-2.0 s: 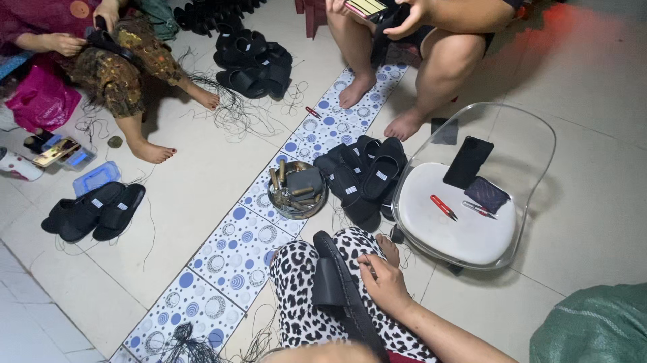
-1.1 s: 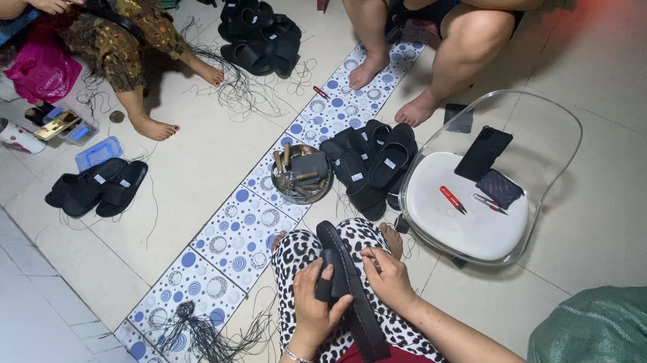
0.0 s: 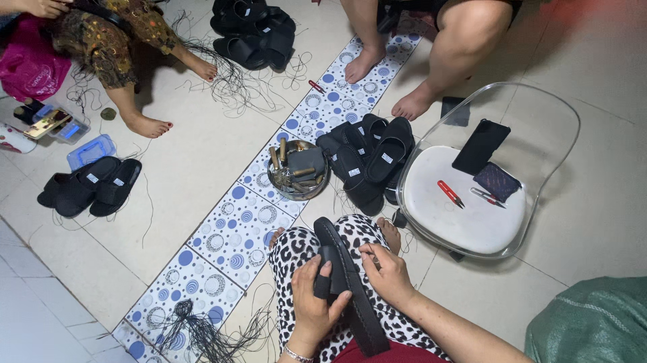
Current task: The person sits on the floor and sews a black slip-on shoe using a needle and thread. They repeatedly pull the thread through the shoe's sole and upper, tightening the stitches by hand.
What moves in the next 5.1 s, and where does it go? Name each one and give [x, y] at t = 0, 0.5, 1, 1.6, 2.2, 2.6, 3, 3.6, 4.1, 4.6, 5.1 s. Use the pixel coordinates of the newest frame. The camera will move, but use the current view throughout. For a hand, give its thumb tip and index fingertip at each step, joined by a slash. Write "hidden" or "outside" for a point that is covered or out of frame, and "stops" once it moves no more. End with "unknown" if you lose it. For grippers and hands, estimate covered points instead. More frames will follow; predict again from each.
wooden-handled sewing awl: [375, 261] [376, 261] [375, 261] [375, 262] [377, 261] [376, 262] [375, 280] [373, 284] [374, 287] [374, 286] [374, 294]
left hand: [349, 291]/[328, 264] [349, 292]/[329, 264] [349, 291]/[329, 265] [349, 291]/[329, 265] [336, 306]/[313, 285] [318, 325]/[320, 326] [306, 328]/[310, 329] [315, 336]/[323, 338] [331, 315]/[314, 329] [330, 313]/[319, 325] [332, 319]/[327, 325]
right hand: [366, 256]/[362, 250] [365, 255]/[362, 250] [365, 256]/[361, 250] [365, 256]/[362, 250] [367, 256]/[363, 250] [365, 257]/[361, 253] [360, 278]/[353, 265] [356, 282]/[368, 288] [358, 282]/[375, 291] [360, 283]/[376, 292] [360, 291]/[376, 300]

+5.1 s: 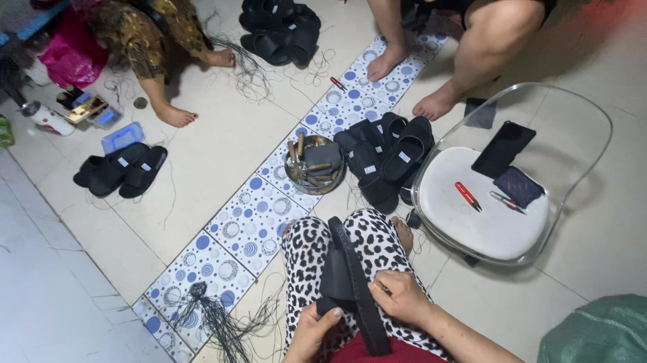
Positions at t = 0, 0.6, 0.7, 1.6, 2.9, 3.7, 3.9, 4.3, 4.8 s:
wooden-handled sewing awl: [384, 288] [460, 271] [440, 270] [379, 269] [381, 271] [408, 286] [414, 280] [533, 207] [397, 279]
black sewing thread: hidden [420, 267] hidden hidden hidden [382, 302] [387, 288] [451, 232] [369, 279]
left hand: [341, 309]/[336, 314] [275, 301]/[267, 308] [290, 298]/[272, 281] [364, 307]/[337, 250] [362, 305]/[350, 303] [336, 326]/[335, 328] [330, 322]/[329, 325] [265, 340]/[258, 350] outside
right hand: [371, 284]/[385, 295] [452, 261]/[453, 234] [431, 268]/[424, 240] [387, 277]/[370, 272] [370, 279]/[374, 275] [385, 295]/[383, 303] [393, 281]/[400, 286] [516, 200]/[515, 200] [376, 284]/[393, 288]

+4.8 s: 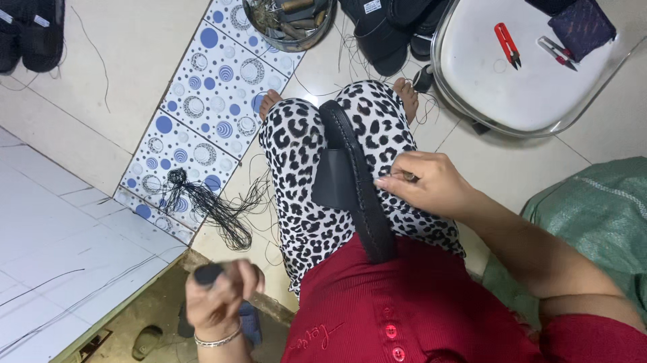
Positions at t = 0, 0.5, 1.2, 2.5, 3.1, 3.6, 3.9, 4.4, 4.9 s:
wooden-handled sewing awl: [407, 176] [422, 144] [395, 166] [510, 159] [447, 152] [410, 170] [582, 87] [412, 168] [385, 176]
black sewing thread: [372, 183] [382, 158] hidden [428, 165] [396, 167] [376, 173] [474, 110] [377, 175] [364, 183]
left hand: [229, 295]/[240, 300] [269, 272]/[268, 277] [371, 215]/[336, 149] [353, 209]/[336, 217] [337, 218]/[336, 213] [332, 222]/[333, 219] [238, 240]/[234, 237] [352, 258]/[356, 238] [329, 232]/[329, 247]
right hand: [379, 183]/[400, 187] [394, 142]/[417, 144] [412, 178]/[370, 168] [466, 165]/[477, 150] [412, 172]/[411, 157] [396, 166]/[384, 161] [596, 40]/[598, 49] [386, 169]/[391, 172] [368, 161]/[393, 183]

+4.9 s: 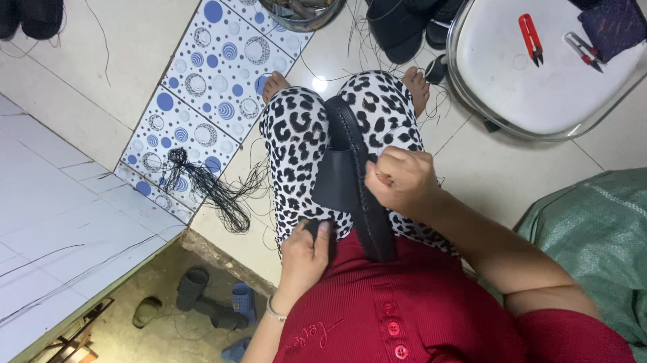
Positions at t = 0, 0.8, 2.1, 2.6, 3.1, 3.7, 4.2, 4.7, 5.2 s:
wooden-handled sewing awl: [386, 177] [402, 168] [380, 156] [394, 172] [387, 171] [450, 211] [453, 188] [447, 169] [424, 188]
black sewing thread: [364, 182] hidden hidden hidden hidden [394, 198] [386, 183] [386, 180] [386, 185]
left hand: [325, 228]/[324, 243] [367, 220]/[332, 145] [345, 213]/[344, 208] [350, 195]/[349, 200] [354, 190]/[351, 192] [332, 216]/[332, 218] [321, 211]/[315, 228] [321, 210]/[315, 229] [327, 212]/[317, 230]
right hand: [370, 160]/[393, 186] [404, 182]/[375, 164] [372, 166]/[349, 138] [381, 175]/[359, 143] [377, 174]/[356, 139] [420, 219]/[412, 222] [414, 216]/[405, 204] [407, 189]/[409, 193] [404, 209]/[403, 214]

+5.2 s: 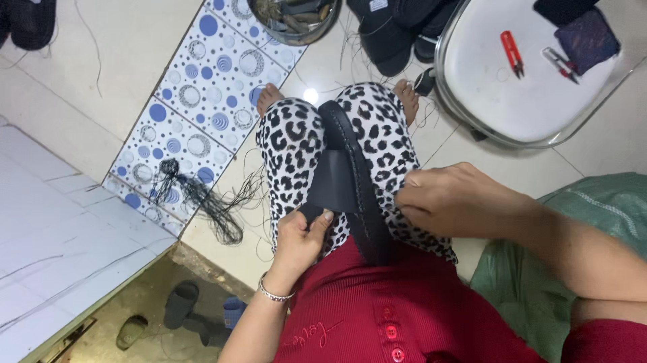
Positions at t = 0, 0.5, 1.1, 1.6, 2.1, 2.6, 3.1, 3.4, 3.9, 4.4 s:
black slide sandal: [345, 182] [348, 181] [344, 180] [344, 180] [345, 177] [351, 176] [365, 167] [369, 158] [358, 155] [355, 154]
wooden-handled sewing awl: [420, 192] [390, 182] [400, 181] [410, 157] [391, 167] [388, 149] [428, 156] stops
black sewing thread: [382, 190] [367, 184] [301, 225] [371, 174] hidden hidden hidden hidden [327, 180] [335, 137]
left hand: [323, 217]/[314, 236] [329, 217]/[321, 236] [232, 264]/[244, 264] [248, 244]/[240, 256] [351, 221]/[321, 149] [368, 204]/[342, 138] [355, 169]/[336, 148] [363, 162]/[340, 156] [335, 140]/[335, 132] [331, 124]/[338, 117]
right hand: [400, 211]/[400, 217] [391, 172]/[386, 164] [382, 179]/[381, 185] [401, 116]/[406, 143] [392, 182]/[365, 164] [376, 168]/[358, 157] [389, 214]/[377, 192] [367, 193]/[354, 182] [333, 206]/[325, 216] [366, 231]/[357, 219]

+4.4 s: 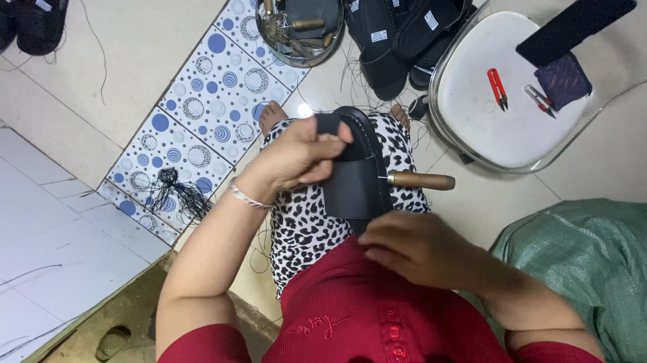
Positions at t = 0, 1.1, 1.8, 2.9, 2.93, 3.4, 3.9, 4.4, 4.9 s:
wooden-handled sewing awl: [420, 180] [388, 191] [428, 194] [592, 130] [570, 137] [440, 177] [435, 184] [409, 200] [518, 150]
black sewing thread: [342, 161] [352, 162] [387, 182] [477, 152] [468, 156] [397, 187] [391, 189] [382, 194] [439, 170]
left hand: [339, 149]/[345, 143] [342, 157]/[338, 166] [351, 159]/[335, 168] [223, 136]/[221, 118] [233, 135]/[231, 121] [321, 180]/[325, 169] [318, 177]/[322, 168] [324, 182]/[323, 170] [272, 150]/[275, 150]
right hand: [370, 248]/[361, 237] [377, 190]/[377, 177] [415, 205]/[404, 176] [555, 109]/[559, 111] [530, 121]/[533, 121] [401, 185]/[400, 186] [402, 183]/[401, 183] [396, 195]/[391, 199] [493, 131]/[492, 127]

